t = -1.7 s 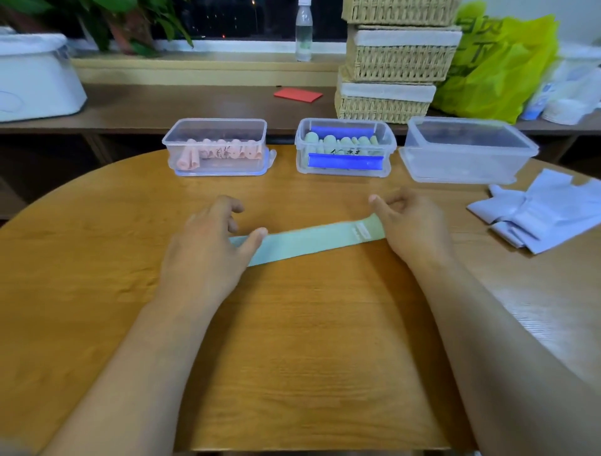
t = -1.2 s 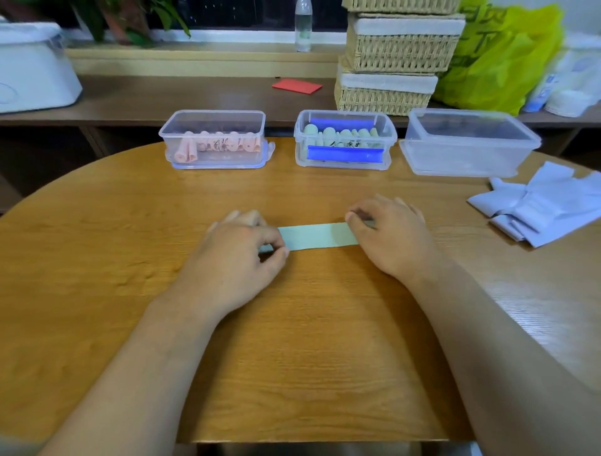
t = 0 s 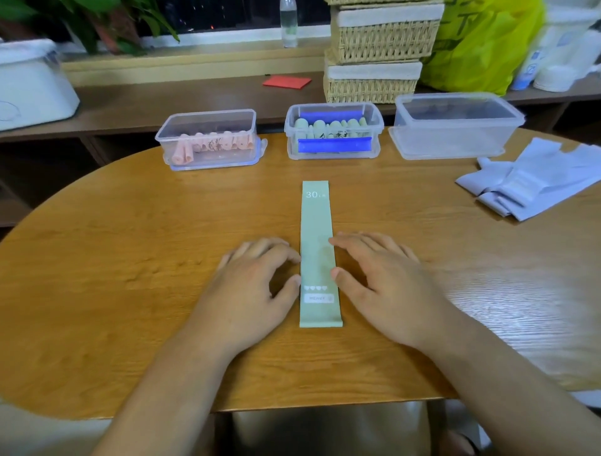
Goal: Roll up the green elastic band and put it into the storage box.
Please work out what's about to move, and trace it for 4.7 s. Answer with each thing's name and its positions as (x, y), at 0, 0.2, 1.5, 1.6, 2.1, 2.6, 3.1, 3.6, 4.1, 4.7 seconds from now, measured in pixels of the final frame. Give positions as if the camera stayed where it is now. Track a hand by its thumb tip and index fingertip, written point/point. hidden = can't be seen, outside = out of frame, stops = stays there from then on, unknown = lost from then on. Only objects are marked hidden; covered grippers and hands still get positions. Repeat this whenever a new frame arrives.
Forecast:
green elastic band: (317, 254) (319, 252) (320, 245) (320, 244) (318, 249) (318, 247) (318, 247) (318, 245) (318, 243) (317, 238)
left hand: (299, 273)/(302, 254) (299, 273)/(304, 256) (303, 286)/(316, 282) (312, 295)/(317, 295) (325, 331)/(323, 318) (326, 322)/(321, 318) (324, 313)/(321, 313) (325, 300)/(324, 305) (292, 293)/(323, 278) (290, 293)/(317, 285)
right hand: (337, 266)/(330, 234) (333, 261)/(327, 227) (336, 300)/(331, 294) (335, 302)/(334, 297) (338, 323)/(335, 318) (338, 318)/(334, 312) (338, 306)/(336, 307) (335, 308)/(334, 306) (339, 303)/(331, 286) (350, 293)/(334, 275)

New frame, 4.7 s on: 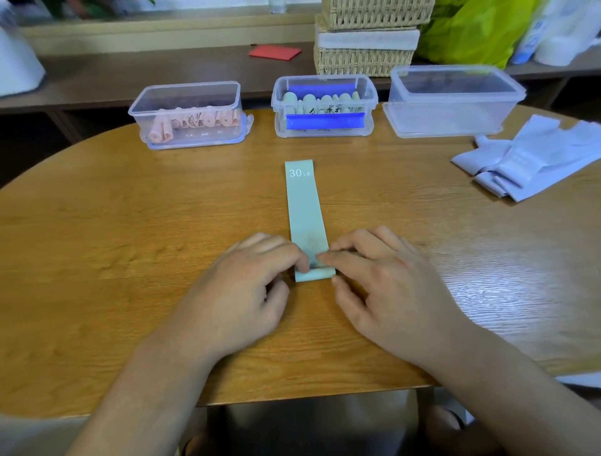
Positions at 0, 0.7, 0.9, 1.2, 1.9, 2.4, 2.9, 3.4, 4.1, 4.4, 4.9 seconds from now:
green elastic band: (306, 221) (303, 212) (302, 210) (302, 209) (302, 200) (306, 233) (305, 230) (304, 225) (307, 226) (308, 223) (307, 215)
left hand: (278, 280)/(306, 272) (275, 268)/(303, 243) (281, 271)/(308, 253) (275, 269)/(308, 249) (281, 262)/(307, 224) (268, 272)/(311, 245) (278, 266)/(310, 248) (275, 270)/(309, 253) (272, 267)/(304, 245) (271, 265)/(304, 236) (277, 263)/(306, 222)
right hand: (341, 279)/(324, 260) (344, 280)/(316, 250) (340, 278)/(315, 244) (358, 264)/(326, 242) (320, 243)/(312, 227) (329, 288)/(321, 275) (329, 274)/(313, 258) (349, 257)/(326, 243) (329, 269)/(321, 252) (327, 262)/(317, 244) (324, 255)/(312, 228)

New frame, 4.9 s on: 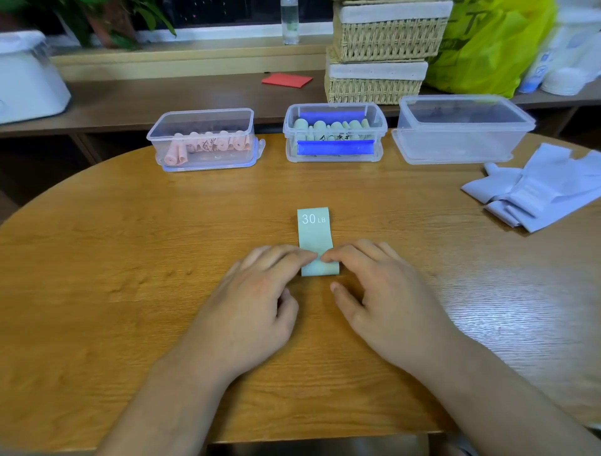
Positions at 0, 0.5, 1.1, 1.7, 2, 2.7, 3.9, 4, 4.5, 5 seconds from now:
green elastic band: (316, 243) (325, 265) (324, 256) (326, 280) (328, 277) (324, 258) (313, 278) (316, 278) (324, 272) (324, 269)
left hand: (286, 292)/(316, 250) (279, 290)/(308, 253) (287, 295)/(319, 257) (285, 295)/(315, 265) (290, 300)/(320, 281) (285, 291)/(308, 240) (324, 304)/(316, 249) (325, 306)/(316, 253) (321, 300)/(313, 246) (323, 298)/(319, 241)
right hand: (334, 284)/(322, 256) (339, 300)/(329, 283) (346, 289)/(331, 271) (344, 298)/(334, 281) (342, 289)/(330, 269) (335, 280)/(323, 250) (328, 273)/(303, 270) (326, 262)/(302, 271) (326, 272)/(319, 262) (328, 272)/(321, 255)

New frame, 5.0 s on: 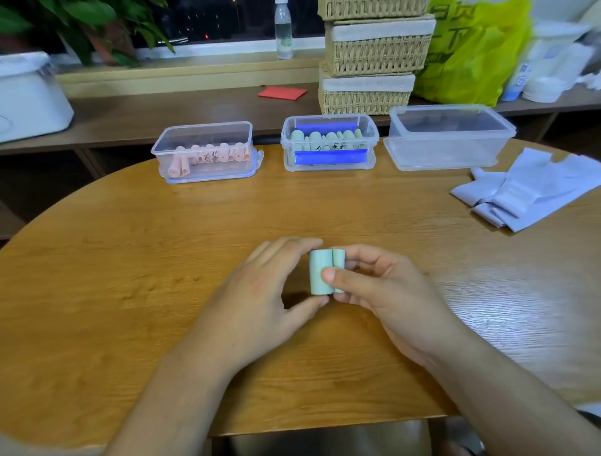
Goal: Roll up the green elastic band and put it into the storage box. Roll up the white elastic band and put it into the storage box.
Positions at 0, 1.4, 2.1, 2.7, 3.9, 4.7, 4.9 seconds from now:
white elastic band: hidden hidden hidden hidden (548, 187) (399, 221) (397, 222)
left hand: (324, 298)/(319, 245) (307, 211)/(294, 176) (308, 209)/(297, 174) (310, 217)/(310, 190) (327, 272)/(322, 258) (309, 268)/(299, 237) (315, 286)/(320, 235)
right hand: (328, 273)/(322, 258) (361, 124)/(358, 124) (356, 125)/(360, 131) (386, 153)/(381, 162) (486, 245)/(505, 216) (361, 270)/(336, 246) (377, 265)/(353, 244)

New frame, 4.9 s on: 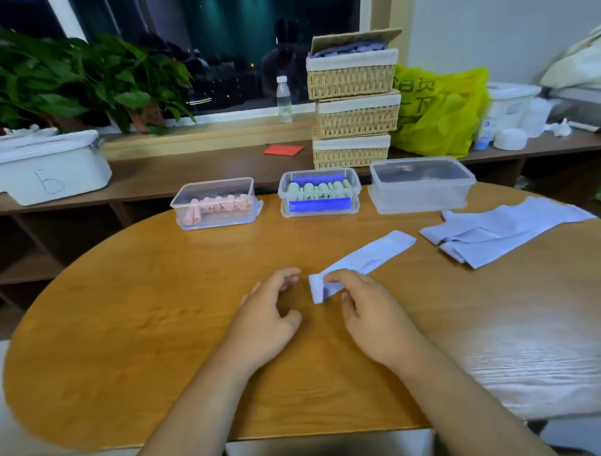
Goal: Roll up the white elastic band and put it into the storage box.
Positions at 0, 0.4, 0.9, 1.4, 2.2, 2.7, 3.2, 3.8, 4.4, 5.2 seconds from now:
white elastic band: (363, 260) (349, 270) (312, 270) (311, 273) (315, 282) (314, 278) (313, 282) (314, 282) (315, 280) (314, 277)
left hand: (294, 315)/(299, 271) (289, 306)/(302, 286) (300, 320)/(309, 317) (313, 318)/(325, 318) (317, 349)/(315, 318) (312, 326)/(315, 323) (315, 338)/(316, 336) (315, 338)/(317, 333) (315, 337)/(316, 324) (306, 330)/(321, 307)
right hand: (348, 297)/(327, 279) (374, 275)/(392, 253) (325, 253)/(322, 236) (348, 291)/(332, 282) (336, 338)/(325, 316) (335, 327)/(324, 314) (332, 343)/(328, 338) (331, 341)/(327, 335) (333, 335)/(325, 324) (331, 330)/(321, 324)

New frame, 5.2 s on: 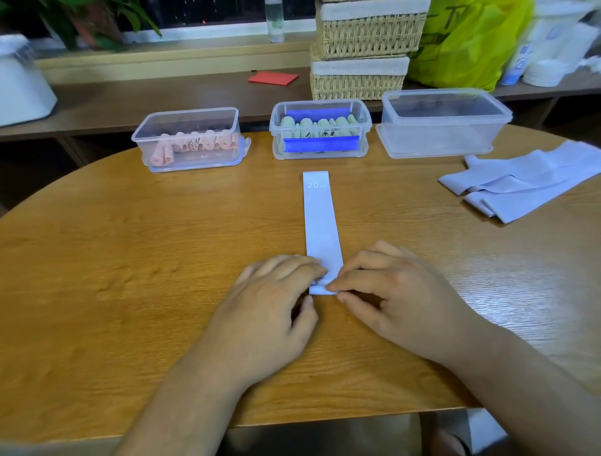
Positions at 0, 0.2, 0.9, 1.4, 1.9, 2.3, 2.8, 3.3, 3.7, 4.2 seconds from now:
white elastic band: (321, 232) (321, 231) (322, 226) (321, 222) (321, 219) (324, 233) (324, 229) (323, 223) (328, 231) (328, 224)
left hand: (312, 296)/(329, 268) (308, 294)/(324, 266) (310, 291)/(324, 272) (313, 287)/(321, 256) (309, 283)/(307, 234) (297, 290)/(318, 271) (301, 286)/(319, 261) (305, 284)/(312, 245) (304, 287)/(318, 260) (306, 283)/(314, 238)
right hand: (341, 296)/(329, 289) (343, 291)/(329, 287) (344, 282)/(328, 268) (349, 276)/(332, 267) (338, 262)/(327, 252) (343, 281)/(332, 275) (360, 272)/(338, 269) (344, 268)/(335, 252) (346, 274)/(336, 260) (345, 267)/(336, 252)

